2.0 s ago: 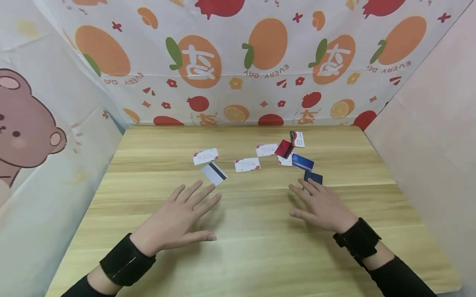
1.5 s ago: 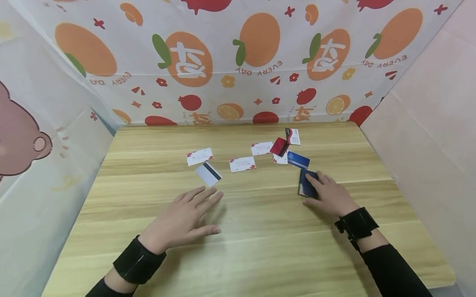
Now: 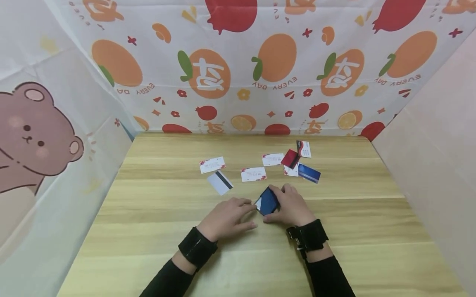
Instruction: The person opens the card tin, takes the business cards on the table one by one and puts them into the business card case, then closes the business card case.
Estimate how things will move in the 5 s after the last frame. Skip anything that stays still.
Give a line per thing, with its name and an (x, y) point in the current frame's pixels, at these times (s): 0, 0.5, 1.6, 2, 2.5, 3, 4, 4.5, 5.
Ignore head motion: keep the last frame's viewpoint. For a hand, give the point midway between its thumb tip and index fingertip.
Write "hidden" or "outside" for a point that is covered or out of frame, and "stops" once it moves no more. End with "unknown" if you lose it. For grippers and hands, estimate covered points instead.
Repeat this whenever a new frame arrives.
blue business card case: (267, 202) (257, 207) (255, 215) (255, 221) (256, 225) (252, 221) (254, 215) stops
left hand: (243, 217) (239, 212) (236, 217) (239, 217) (240, 219) (245, 220) (235, 221) (232, 220) (233, 228)
right hand: (253, 202) (248, 209) (238, 211) (238, 211) (241, 211) (247, 214) (242, 213) stops

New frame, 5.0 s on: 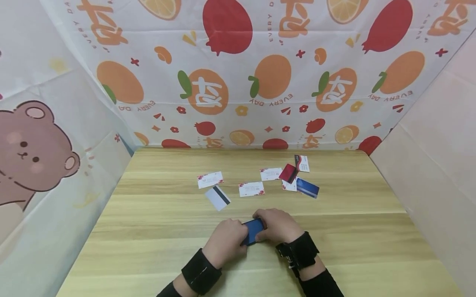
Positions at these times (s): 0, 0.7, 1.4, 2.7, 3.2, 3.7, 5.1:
white floral business card: (251, 189) (251, 189) (251, 189) (251, 189) (251, 189) (254, 193) (269, 204)
left hand: (231, 242) (237, 239) (234, 233) (227, 227) (227, 231) (229, 236) (229, 236)
right hand: (241, 230) (241, 229) (241, 226) (239, 226) (238, 214) (248, 206) (259, 213)

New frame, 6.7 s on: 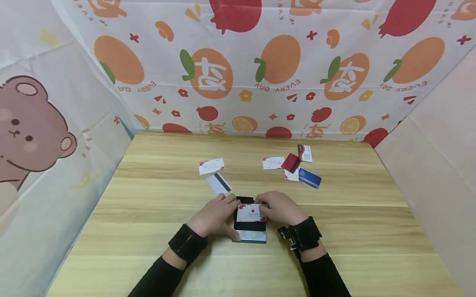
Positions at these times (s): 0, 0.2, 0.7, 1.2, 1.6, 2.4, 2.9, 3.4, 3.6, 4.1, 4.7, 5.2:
white floral business card: (250, 213) (250, 214) (248, 217) (249, 222) (249, 223) (249, 225) stops
silver card with black stripe: (219, 184) (219, 184) (219, 184) (219, 184) (219, 184) (219, 184) (219, 184) (230, 185) (233, 185) (233, 185) (248, 184) (268, 194)
right hand: (245, 209) (242, 209) (241, 211) (240, 215) (240, 219) (241, 223) (236, 228) (238, 212) (234, 201) (239, 201) (242, 200) (259, 205)

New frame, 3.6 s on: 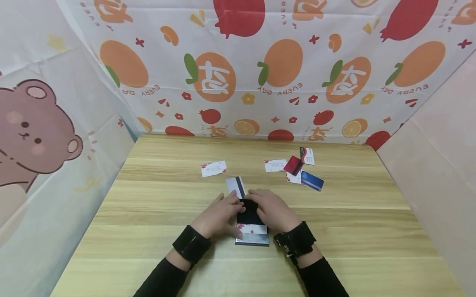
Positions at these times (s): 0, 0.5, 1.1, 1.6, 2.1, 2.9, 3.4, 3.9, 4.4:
silver card with black stripe: (236, 187) (236, 187) (251, 186) (271, 196) (272, 199) (278, 200) (283, 207) (281, 204) (278, 204)
right hand: (237, 203) (242, 203) (245, 202) (262, 207) (261, 198) (262, 201) (265, 201) (262, 202) (259, 204)

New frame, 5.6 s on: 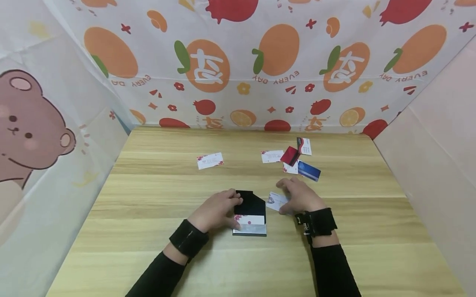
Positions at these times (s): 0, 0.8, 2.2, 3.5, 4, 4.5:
silver card with black stripe: (277, 202) (275, 195) (282, 166) (273, 183) (261, 195) (253, 210)
right hand: (265, 200) (263, 190) (266, 179) (266, 186) (256, 190) (245, 203)

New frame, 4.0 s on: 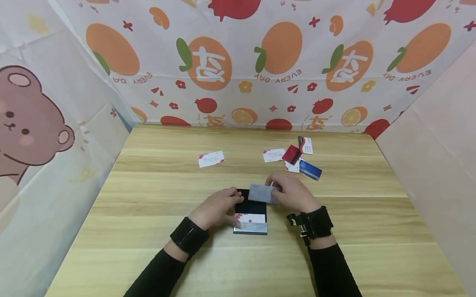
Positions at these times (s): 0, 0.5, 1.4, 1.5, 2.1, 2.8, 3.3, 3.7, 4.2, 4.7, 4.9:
silver card with black stripe: (263, 194) (254, 209) (250, 219) stops
red card with black stripe: (292, 155) (292, 155) (292, 155) (292, 155) (292, 155) (292, 155) (292, 155) (292, 155) (292, 155) (270, 169) (271, 183)
blue card: (310, 170) (310, 170) (310, 170) (310, 170) (310, 170) (310, 170) (310, 170) (310, 170) (311, 171) (291, 174) (289, 176)
white floral business card: (274, 155) (274, 155) (274, 155) (274, 155) (274, 155) (274, 155) (274, 155) (274, 155) (274, 155) (251, 175) (250, 183)
white floral business card: (292, 167) (292, 167) (292, 167) (292, 167) (292, 167) (292, 167) (292, 167) (292, 167) (292, 167) (272, 183) (276, 199)
right hand: (257, 189) (246, 202) (241, 215) (241, 215) (241, 218) (238, 219) (238, 220) (248, 194) (277, 178) (262, 192) (265, 197)

